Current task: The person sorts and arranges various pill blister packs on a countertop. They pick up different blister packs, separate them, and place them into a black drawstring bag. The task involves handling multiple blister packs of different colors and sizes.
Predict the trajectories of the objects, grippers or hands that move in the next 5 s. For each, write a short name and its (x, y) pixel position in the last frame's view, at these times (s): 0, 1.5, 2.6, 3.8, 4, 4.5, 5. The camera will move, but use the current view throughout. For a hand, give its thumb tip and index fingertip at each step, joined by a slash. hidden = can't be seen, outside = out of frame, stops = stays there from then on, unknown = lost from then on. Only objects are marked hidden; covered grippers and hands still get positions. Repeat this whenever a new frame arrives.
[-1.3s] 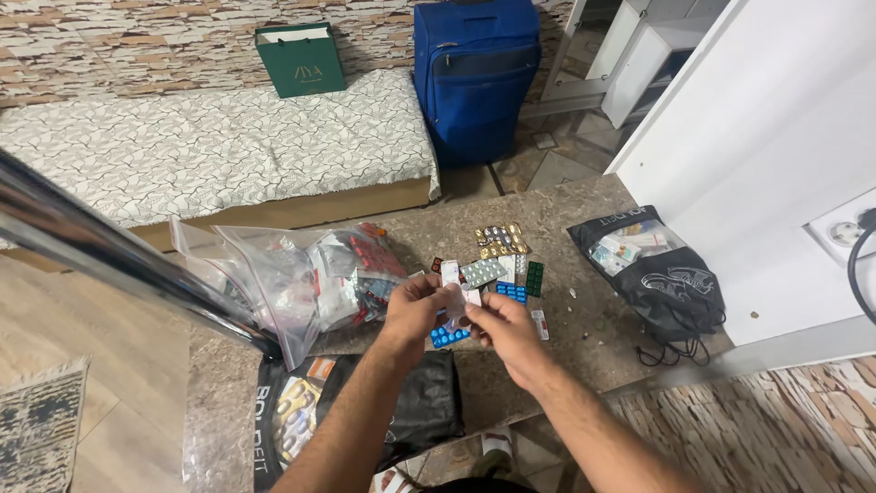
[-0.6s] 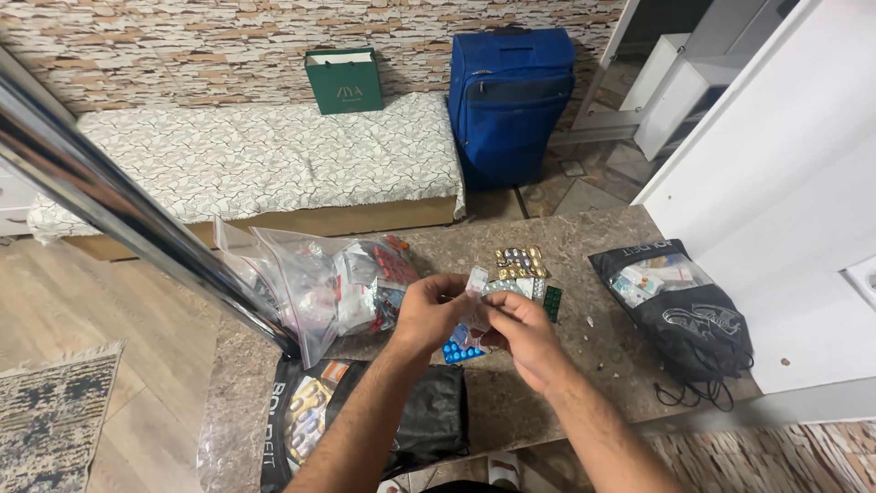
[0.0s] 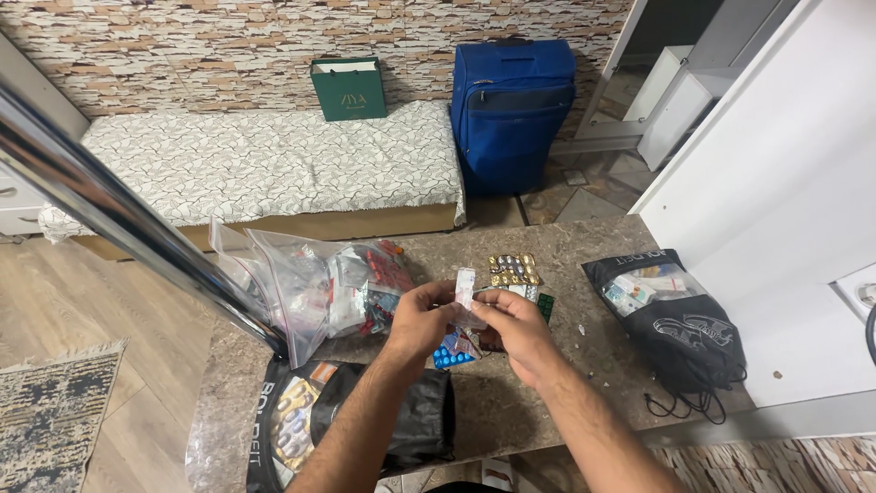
white blister pack with pink print: (464, 289) (484, 297) (470, 301) (458, 287) (465, 292) (463, 290) (468, 299)
right hand: (478, 306)/(474, 304) (477, 305)/(498, 283) (480, 315)/(470, 293) (475, 310)/(469, 291) (475, 312)/(468, 296) stops

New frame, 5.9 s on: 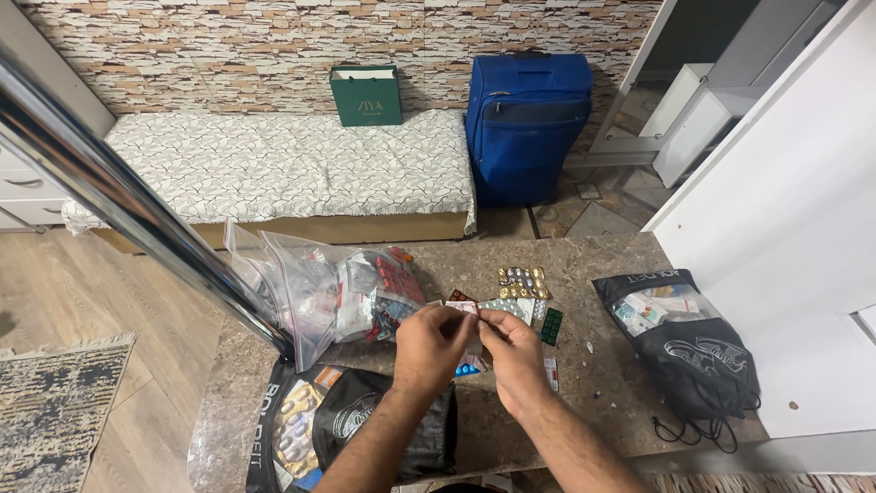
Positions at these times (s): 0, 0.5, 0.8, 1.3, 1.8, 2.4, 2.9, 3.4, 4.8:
white blister pack with pink print: (464, 310) (463, 311) (466, 304) (481, 307) (485, 307) (486, 310) (492, 324) (482, 321) hidden
left hand: (472, 318)/(462, 316) (461, 317)/(460, 316) (468, 313)/(451, 308) (473, 305)/(471, 299) (480, 317)/(475, 313) (463, 299)/(465, 298) (474, 314)/(477, 311) (466, 328)/(460, 321) (424, 375)/(416, 383)
right hand: (482, 328)/(476, 317) (474, 335)/(469, 322) (481, 321)/(481, 314) (489, 322)/(489, 310) (498, 315)/(499, 299) (515, 316)/(505, 311) (504, 337)/(507, 325) (499, 333)/(496, 320) (442, 411)/(435, 402)

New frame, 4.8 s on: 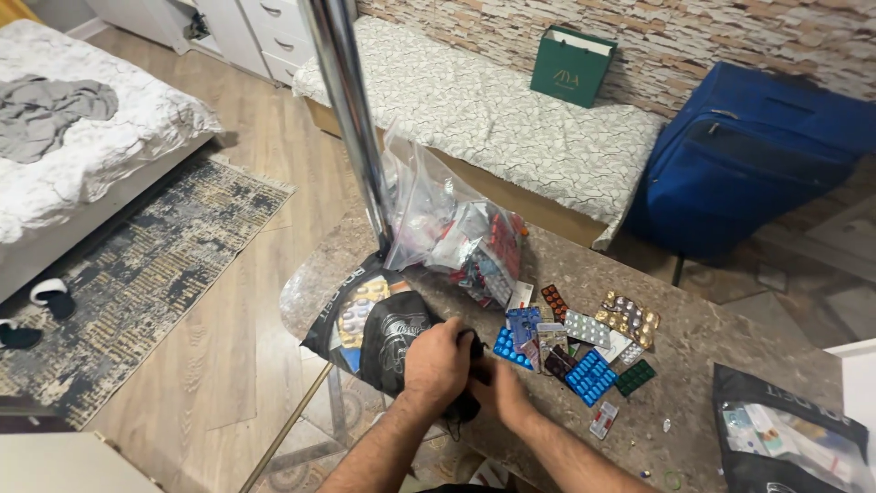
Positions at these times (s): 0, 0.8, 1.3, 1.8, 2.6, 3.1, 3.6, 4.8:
silver blister pack with red label: (604, 419) (604, 412) (586, 394) (548, 315) (528, 299) (510, 310) (498, 308) (499, 329)
left hand: (470, 334)/(460, 337) (509, 350)/(492, 333) (523, 350)/(509, 333) (543, 333)/(540, 334) (534, 302)/(540, 303) (511, 314)/(517, 311) (501, 297)/(507, 305) (504, 313)/(499, 328)
right hand: (470, 379)/(468, 368) (590, 426)/(603, 403) (578, 398)/(582, 392) (551, 353)/(552, 352) (543, 327)/(544, 315) (549, 340)/(545, 331) (549, 351)/(537, 342) (537, 367)/(540, 357)

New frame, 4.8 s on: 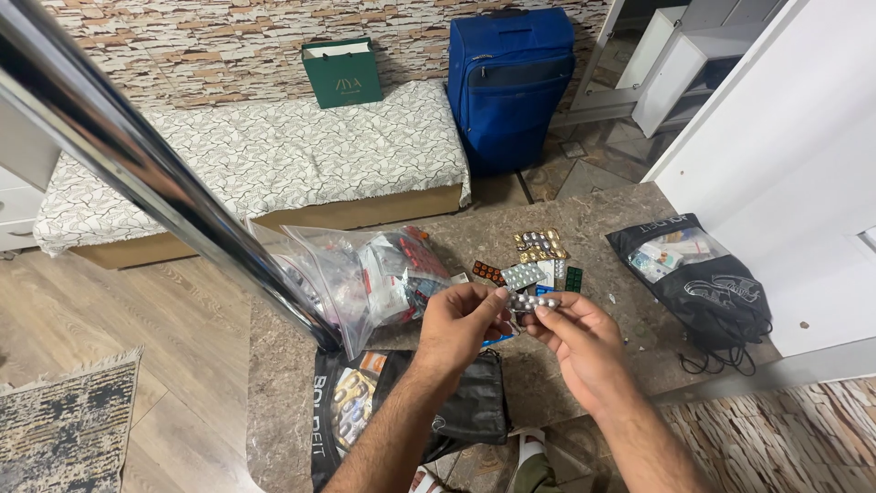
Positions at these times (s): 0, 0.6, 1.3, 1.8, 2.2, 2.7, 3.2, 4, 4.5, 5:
silver blister pack with red label: (531, 303) (531, 289) (539, 271) (551, 258) (561, 251) (562, 260) (549, 280) (527, 291) (525, 291) (536, 285)
left hand: (503, 292)/(505, 306) (505, 292)/(511, 295) (518, 281)/(520, 267) (528, 260)/(528, 256) (540, 244)/(543, 258) (542, 264)/(540, 258) (535, 284)/(532, 274) (508, 298)/(507, 285) (499, 292)/(505, 282) (515, 276)/(519, 293)
right hand: (546, 311)/(540, 303) (553, 301)/(542, 290) (560, 277)/(552, 263) (575, 264)/(566, 251) (586, 258)/(581, 249) (586, 270)/(579, 259) (577, 286)/(569, 279) (552, 298)/(548, 279) (551, 304)/(548, 286) (559, 288)/(555, 278)

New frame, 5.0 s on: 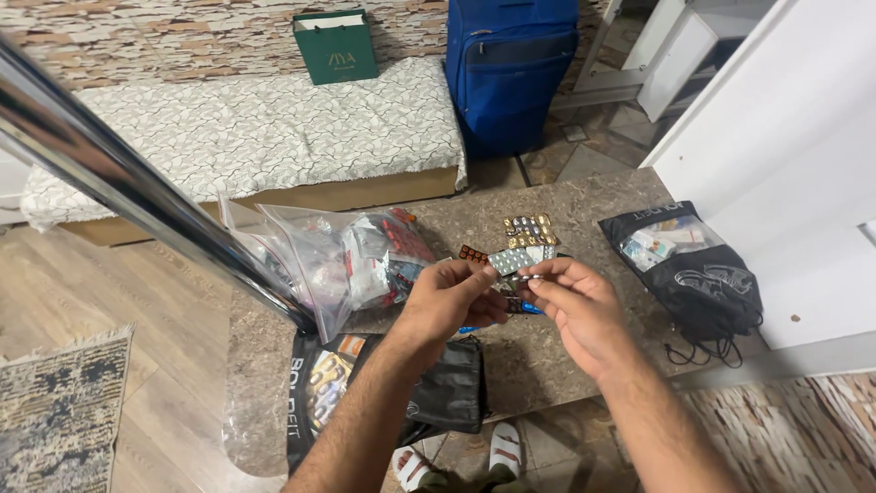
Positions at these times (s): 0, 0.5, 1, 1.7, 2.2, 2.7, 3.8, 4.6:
silver blister pack with red label: (513, 278) (521, 268) (516, 287) (515, 298) (485, 382) (455, 398) hidden hidden
left hand: (490, 269)/(495, 287) (502, 281)/(499, 268) (500, 277)/(501, 279) (489, 300)/(470, 295) (467, 380)/(455, 360) (436, 368)/(414, 364) (379, 346)/(373, 336) (438, 354)/(432, 343)
right hand: (538, 282)/(534, 271) (549, 275)/(540, 254) (536, 304)/(531, 283) (525, 296)/(519, 285) (480, 374)/(468, 379) (453, 394)/(431, 381) (429, 376)/(424, 373) (502, 313)/(501, 295)

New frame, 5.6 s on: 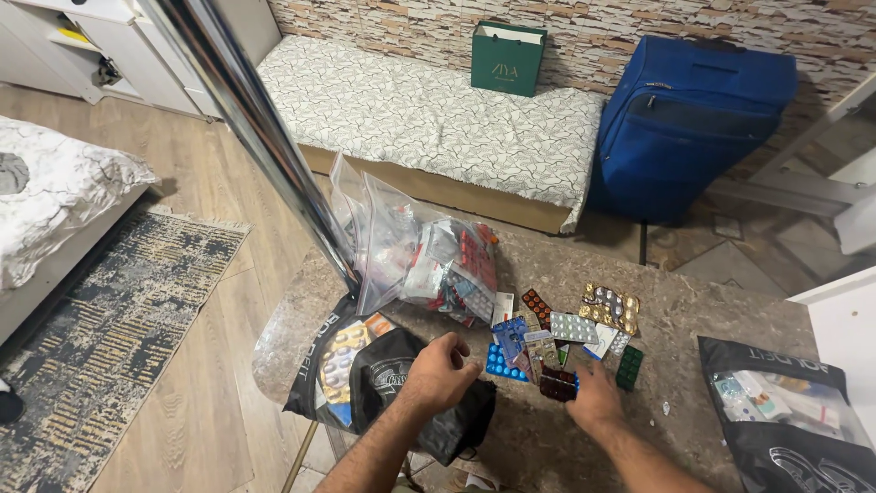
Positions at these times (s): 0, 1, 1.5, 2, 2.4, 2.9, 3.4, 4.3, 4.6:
large blue blister pack: (578, 379) (518, 367) (501, 324) (491, 339) (490, 341) (499, 351) (504, 350) (531, 343) (532, 326)
left hand: (477, 367)/(461, 355) (512, 344)/(507, 339) (497, 314)/(498, 312) (499, 299)/(501, 318) (504, 309)/(507, 322) (507, 332)/(502, 327) (519, 334)/(505, 329) (523, 335)/(520, 328) (523, 313)/(524, 311)
right hand: (573, 402)/(576, 360) (532, 350)/(538, 340) (537, 344)/(548, 328) (531, 339)/(523, 333) (531, 330)/(513, 324) (538, 338)/(529, 332) (545, 340)/(535, 329) (559, 332)/(568, 319) (539, 347)/(550, 321)

